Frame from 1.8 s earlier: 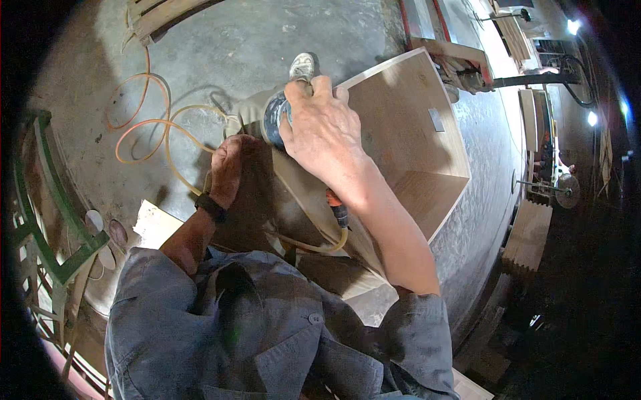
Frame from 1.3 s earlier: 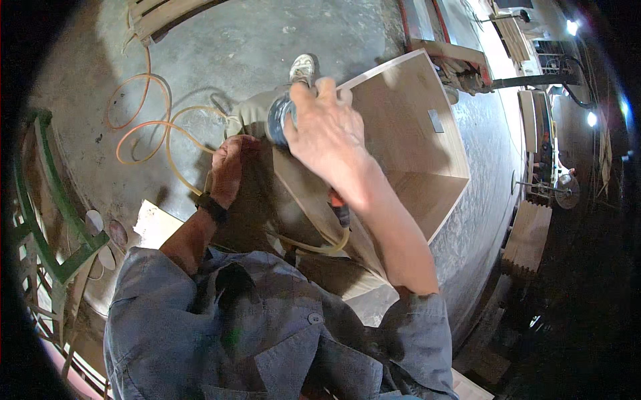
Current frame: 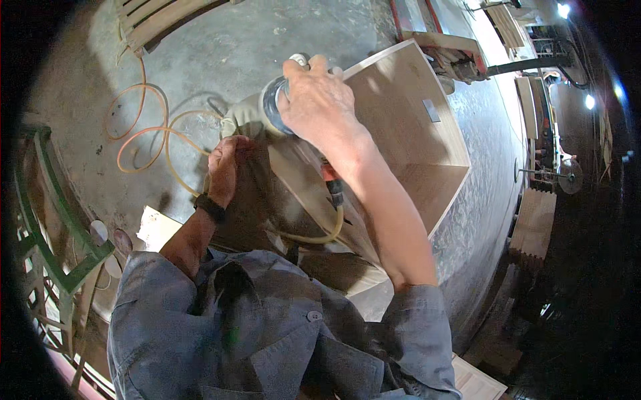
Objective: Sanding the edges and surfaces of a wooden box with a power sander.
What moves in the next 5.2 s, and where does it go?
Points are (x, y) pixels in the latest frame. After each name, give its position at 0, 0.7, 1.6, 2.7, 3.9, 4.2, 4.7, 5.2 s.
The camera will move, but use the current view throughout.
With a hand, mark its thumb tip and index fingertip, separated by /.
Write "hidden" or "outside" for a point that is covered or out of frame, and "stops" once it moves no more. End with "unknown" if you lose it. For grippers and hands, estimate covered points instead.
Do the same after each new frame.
pneumatic orbital sander with air hose: (284, 107) (276, 117) (311, 168) (335, 157) (398, 262) (358, 203) (392, 262) (399, 271)
left hand: (230, 138)/(246, 140) (227, 139)/(244, 142) (224, 137)/(239, 140) (221, 131)/(234, 134) (226, 134)/(239, 136) (226, 134)/(241, 136) (222, 131)/(238, 133) (222, 131)/(236, 133)
right hand: (287, 94)/(293, 79) (288, 107)/(286, 95) (314, 168)/(315, 155) (309, 138)/(312, 134) (400, 260)/(410, 254) (360, 204)/(372, 192) (401, 265)/(410, 260) (408, 272)/(417, 269)

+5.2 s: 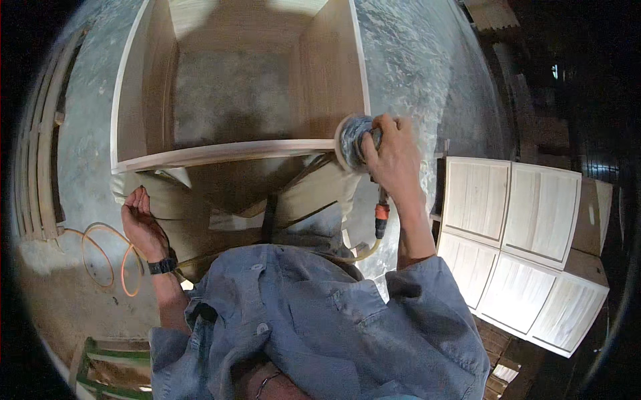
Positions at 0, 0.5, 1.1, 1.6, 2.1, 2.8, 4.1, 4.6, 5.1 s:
pneumatic orbital sander with air hose: (360, 142) (246, 132) (376, 136) (199, 147) (296, 134) (119, 173) (133, 144) (352, 139) (374, 129)
left hand: (125, 206)/(135, 192) (126, 204)/(136, 192) (127, 206)/(137, 193) (127, 207)/(138, 194) (132, 208)/(142, 193) (128, 206)/(139, 194) (127, 205)/(136, 195) (106, 194)/(107, 182) (147, 178)/(124, 158)
right hand: (369, 135)/(378, 123) (252, 129)/(247, 109) (386, 127)/(393, 115) (200, 146)/(192, 127) (306, 132)/(310, 111) (120, 167)/(113, 152) (107, 175)/(102, 164) (359, 143)/(367, 127) (382, 120)/(389, 108)

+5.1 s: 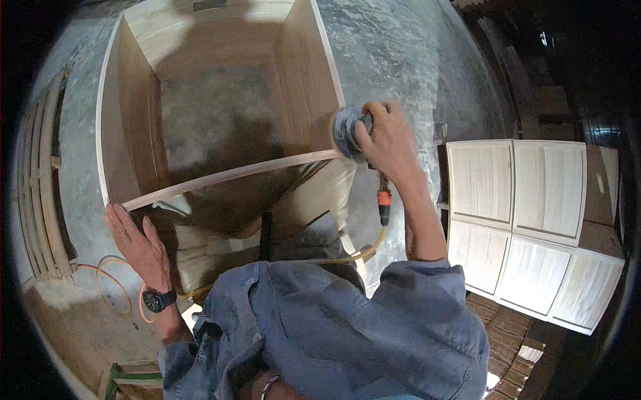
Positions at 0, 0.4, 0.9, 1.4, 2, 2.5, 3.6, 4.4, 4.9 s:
pneumatic orbital sander with air hose: (355, 134) (347, 108) (333, 43) outside outside (123, 22) (154, 175) (351, 144) (247, 136)
left hand: (142, 218)/(118, 203) (136, 219)/(116, 203) (121, 192)/(103, 172) (115, 170)/(94, 149) (121, 175)/(112, 172) (118, 165)/(117, 169) (105, 261)/(103, 250) (103, 233)/(99, 223) (187, 256)/(191, 244)
right hand: (361, 123)/(368, 109) (356, 96)/(363, 83) (335, 26)/(344, 18) outside outside (109, 18)/(114, 4) (146, 219)/(138, 210) (361, 139)/(367, 124) (254, 135)/(249, 107)

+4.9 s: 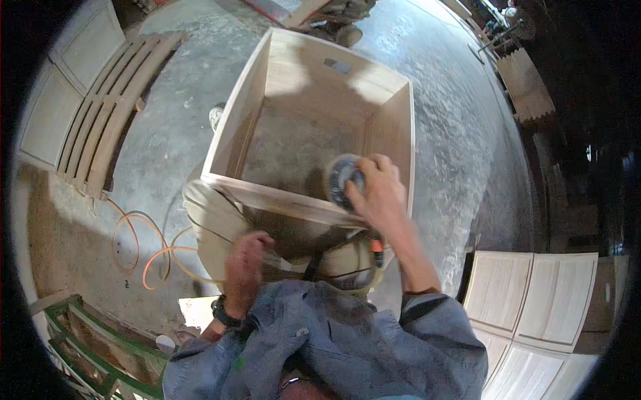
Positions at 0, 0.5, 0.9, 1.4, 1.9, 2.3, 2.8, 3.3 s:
pneumatic orbital sander with air hose: (350, 183) (149, 171) (107, 211) (152, 232) (184, 238) (195, 238) (192, 248) (186, 255)
left hand: (260, 244)/(264, 238) (249, 241)/(250, 230) (191, 250)/(188, 252) (167, 254)/(167, 259) (192, 260)/(190, 264) (199, 264)/(198, 267) (201, 274)/(198, 275) (200, 273)/(196, 273)
right hand: (354, 184)/(359, 164) (145, 182)/(146, 149) (100, 225)/(95, 177) (339, 159)/(346, 140) (400, 188)/(409, 180) (400, 201)/(409, 192) (387, 204)/(397, 195) (388, 210)/(398, 200)

